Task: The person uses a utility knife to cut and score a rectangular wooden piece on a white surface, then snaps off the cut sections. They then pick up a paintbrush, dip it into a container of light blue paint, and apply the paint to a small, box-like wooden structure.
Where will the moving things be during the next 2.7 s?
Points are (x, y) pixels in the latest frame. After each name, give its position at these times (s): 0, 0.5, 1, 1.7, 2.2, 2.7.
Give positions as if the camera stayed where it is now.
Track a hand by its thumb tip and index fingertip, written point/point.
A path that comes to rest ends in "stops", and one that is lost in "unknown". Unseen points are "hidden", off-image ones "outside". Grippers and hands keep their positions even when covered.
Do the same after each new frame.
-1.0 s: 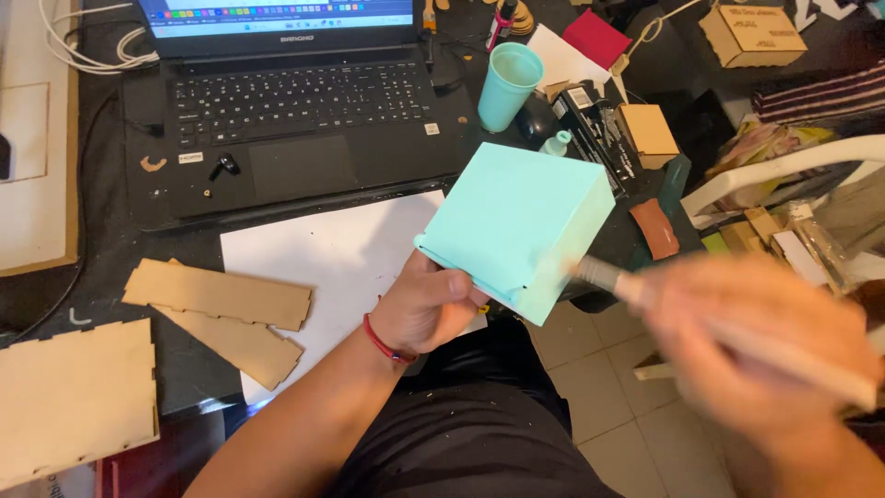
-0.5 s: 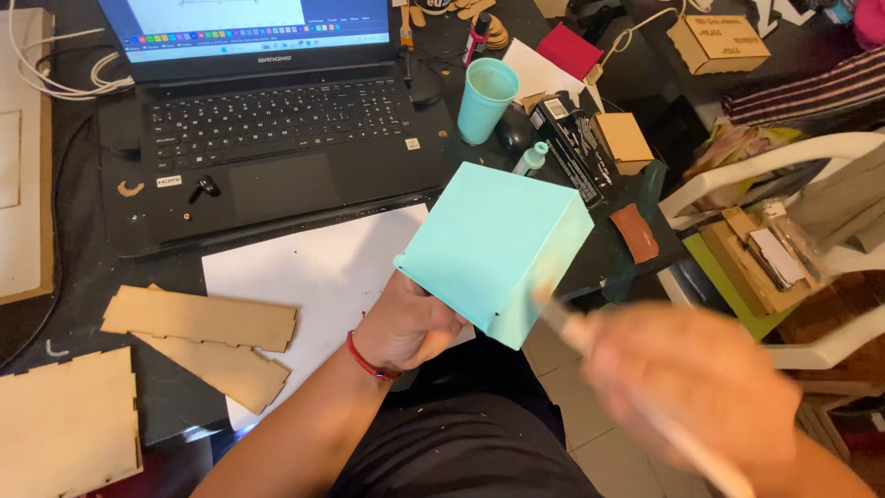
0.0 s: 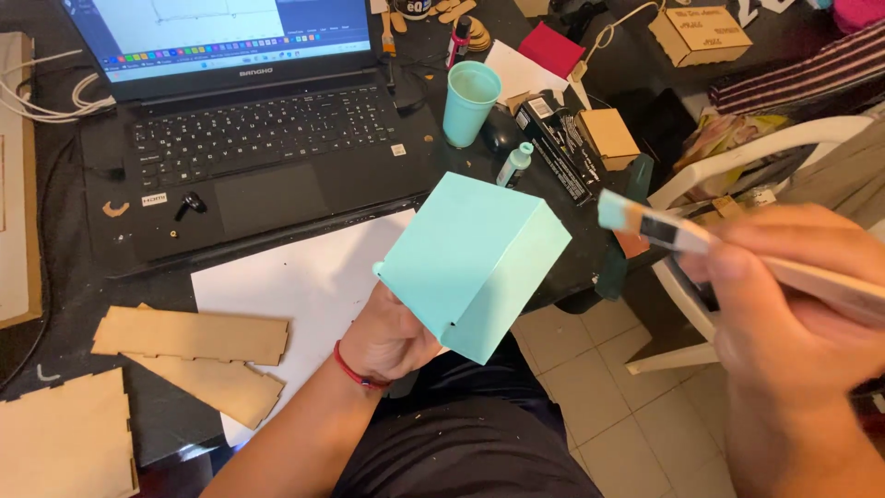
light blue wooden box: (474, 264) (489, 261) (494, 261) (474, 250) (477, 253) (492, 257)
flat paintbrush with pale handle: (754, 260) (652, 354) (661, 349) (625, 425) (689, 331) (716, 384)
left hand: (453, 315)/(468, 264) (443, 306)/(466, 251) (442, 322)/(475, 254) (436, 315)/(460, 250) (442, 321)/(459, 244) (484, 334)/(412, 183)
right hand: (709, 245)/(732, 240) (627, 330)/(631, 364) (611, 346)/(607, 333) (584, 390)/(582, 371) (660, 311)/(660, 323) (690, 383)/(692, 360)

